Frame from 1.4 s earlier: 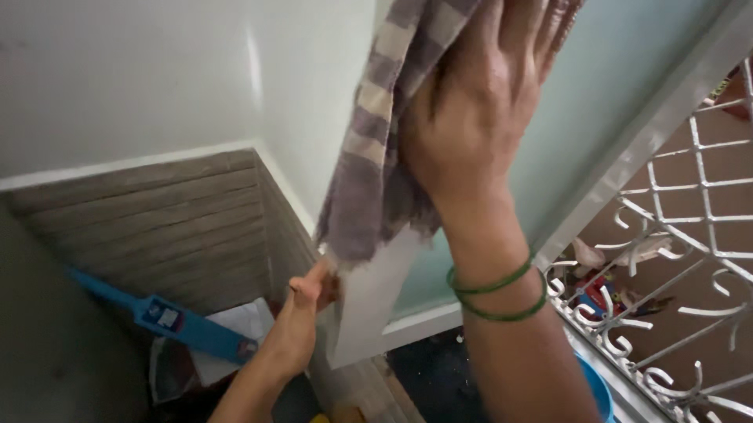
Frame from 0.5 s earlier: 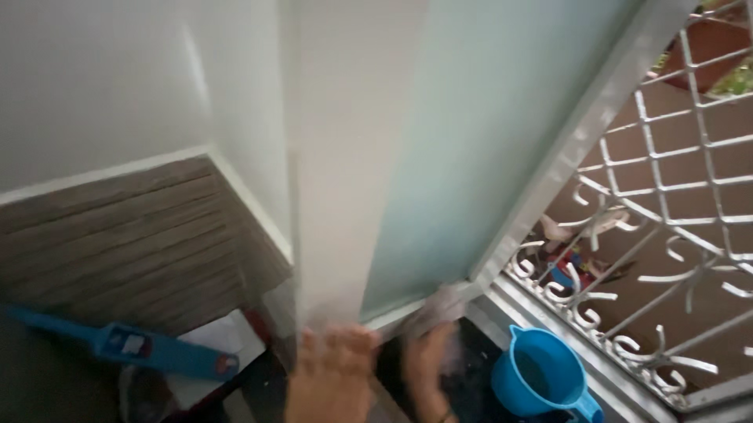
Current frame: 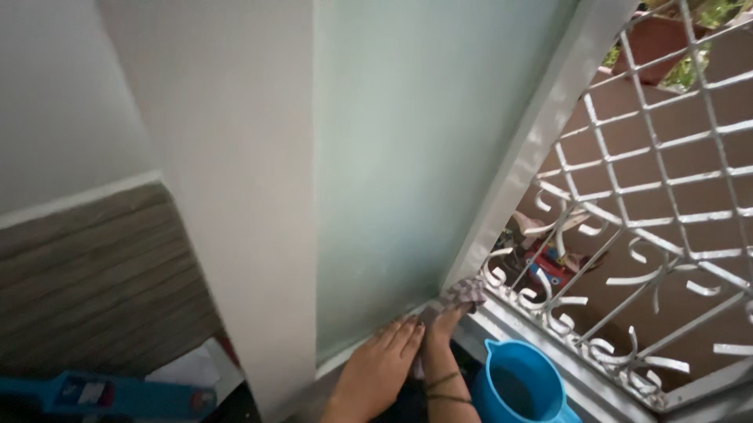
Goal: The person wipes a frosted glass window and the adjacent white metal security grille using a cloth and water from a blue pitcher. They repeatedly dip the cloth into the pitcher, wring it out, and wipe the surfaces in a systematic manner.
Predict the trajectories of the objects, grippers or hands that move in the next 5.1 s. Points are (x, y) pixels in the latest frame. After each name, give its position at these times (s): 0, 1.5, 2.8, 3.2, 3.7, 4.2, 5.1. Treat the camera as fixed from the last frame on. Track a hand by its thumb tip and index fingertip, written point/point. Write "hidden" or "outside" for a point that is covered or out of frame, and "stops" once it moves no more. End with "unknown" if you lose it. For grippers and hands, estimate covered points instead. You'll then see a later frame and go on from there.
purple striped cloth: (453, 303) (464, 287) (557, 30) (506, 206) (535, 145) (522, 183) (513, 191)
white-framed frosted glass window panel: (394, 176) (322, 161) (336, 124) (334, 135) (362, 145) (343, 70) (371, 133)
left hand: (403, 359)/(417, 323) (378, 368)/(392, 323) (480, 269)/(509, 207) (477, 285)/(491, 225) (512, 259)/(528, 211) (490, 228)/(488, 184) (463, 271)/(453, 243)
right hand: (452, 291)/(456, 277) (459, 276)/(490, 251) outside (502, 210)/(515, 186) (583, 109)/(579, 87) (540, 155)/(553, 129) (526, 183)/(547, 152)

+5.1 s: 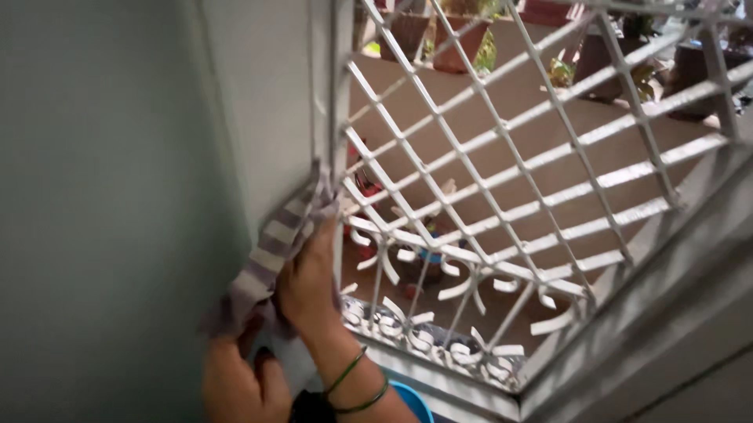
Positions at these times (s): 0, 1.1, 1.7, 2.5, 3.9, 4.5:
purple striped cloth: (277, 253) (367, 259) (340, 260) (341, 254) (478, 408) (518, 421)
white-framed frosted glass window panel: (135, 211) (112, 252) (97, 253) (103, 278) stops
left hand: (262, 356)/(246, 325) (335, 369)/(342, 326) (322, 388)/(331, 345) outside/(342, 416) outside/(371, 387) outside/(447, 390)
right hand: (288, 240)/(305, 199) (364, 257)/(375, 244) (359, 254)/(359, 232) (334, 272)/(333, 257) outside/(465, 402) outside/(486, 418)

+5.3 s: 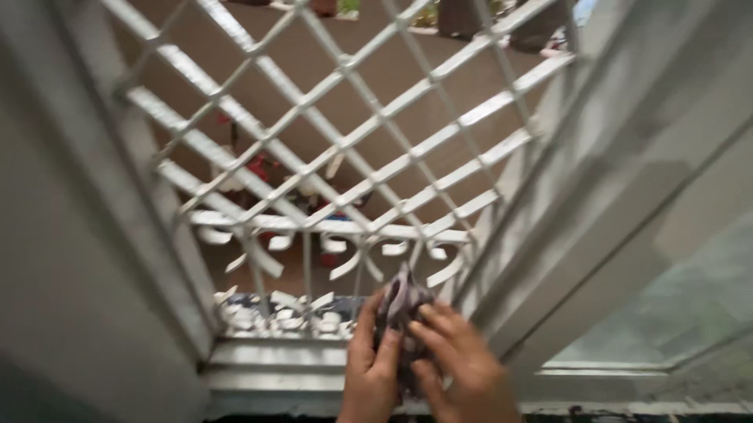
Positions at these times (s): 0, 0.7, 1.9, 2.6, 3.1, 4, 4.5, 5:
purple striped cloth: (402, 311) (471, 230) (536, 114) (547, 116) (500, 243) (459, 278) (461, 286) (425, 301)
left hand: (396, 329)/(388, 294) (508, 281)/(511, 237) (566, 197)/(588, 150) (582, 195)/(602, 155) (521, 276)/(546, 247) (473, 317)/(483, 308) (473, 331)/(480, 314) (439, 331)/(437, 298)
right hand: (431, 362)/(424, 323) (539, 292)/(591, 228) (625, 192)/(724, 124) (646, 203)/(737, 121) (653, 209)/outside (529, 273)/(587, 230) (535, 278)/(594, 238) (485, 331)/(515, 291)

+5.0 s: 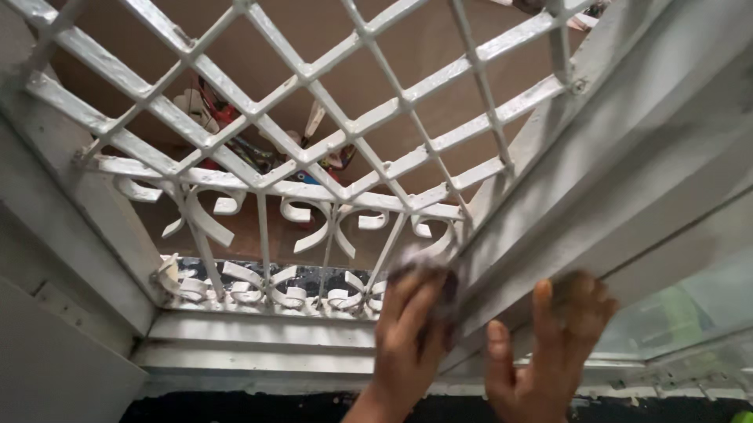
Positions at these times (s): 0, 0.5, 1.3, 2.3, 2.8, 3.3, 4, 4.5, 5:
purple striped cloth: (424, 282) (396, 309) (406, 242) (403, 352) (393, 341) (343, 253) (359, 277) (366, 256) (371, 266)
left hand: (438, 317)/(440, 281) (414, 338)/(425, 301) (453, 267)/(463, 231) (375, 347)/(372, 318) (332, 251)/(329, 228) (338, 127)/(357, 79) (331, 131)/(352, 90) (329, 132)/(353, 95) (335, 130)/(358, 91)
right hand: (495, 323)/(540, 282) (506, 320)/(505, 273) (489, 298)/(484, 275) (423, 352)/(451, 309) (403, 326)/(418, 264) (341, 235)/(375, 219) (383, 241)/(410, 234) (379, 241)/(402, 243) (384, 254)/(412, 245)

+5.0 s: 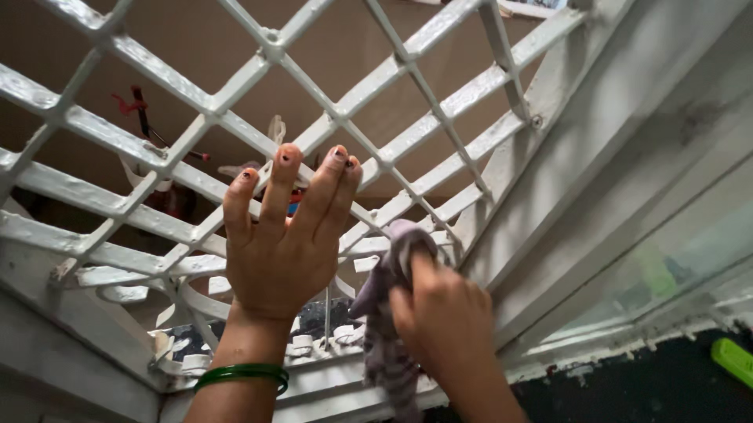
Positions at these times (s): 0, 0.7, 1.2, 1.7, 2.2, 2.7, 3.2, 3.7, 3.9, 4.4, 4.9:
purple striped cloth: (388, 300) (392, 320) (359, 313) (371, 305) (371, 258) (366, 306) (337, 307) (335, 309) (331, 326) (303, 326) (297, 317)
left hand: (331, 196)/(343, 159) (332, 201)/(343, 161) (332, 203)/(343, 158) (338, 195)/(352, 157) (341, 191)/(348, 151) (296, 223)/(313, 167) (273, 232)/(278, 174) (271, 220)/(278, 176) (269, 225)/(277, 183) (244, 243)/(253, 197) (197, 253)/(202, 210)
right hand: (397, 287)/(419, 270) (402, 265)/(416, 251) (359, 231)/(381, 223) (385, 300)/(403, 281) (380, 263)/(392, 215) (372, 322)/(386, 292) (347, 310)/(361, 255) (341, 298)/(367, 258) (340, 262)/(356, 231) (291, 285)/(315, 271) (294, 322)/(315, 283)

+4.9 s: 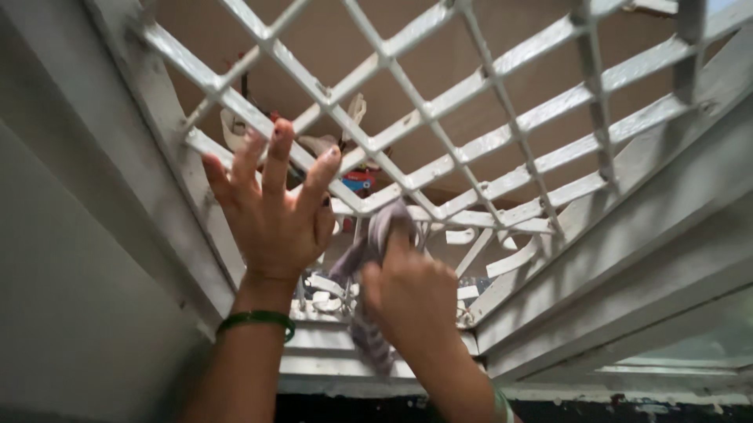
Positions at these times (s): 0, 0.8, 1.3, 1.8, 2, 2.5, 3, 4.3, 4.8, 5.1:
purple striped cloth: (374, 264) (358, 245) (456, 252) (431, 249) (418, 245) (466, 249) (402, 247) (367, 316) (335, 267) (319, 278)
left hand: (324, 187)/(335, 155) (320, 191)/(331, 160) (316, 203)/(323, 173) (309, 205)/(322, 178) (309, 202)/(321, 173) (306, 204)/(322, 172) (307, 206)/(327, 176) (318, 226)/(280, 179) (315, 219)/(282, 172) (307, 214)/(286, 170)
right hand: (372, 267)/(395, 241) (365, 260)/(382, 217) (484, 229)/(494, 180) (445, 229)/(448, 199) (420, 214)/(432, 195) (513, 174)/(541, 145) (406, 167)/(416, 156) (298, 191)/(316, 189) (314, 193)/(325, 180) (288, 178)/(307, 175)

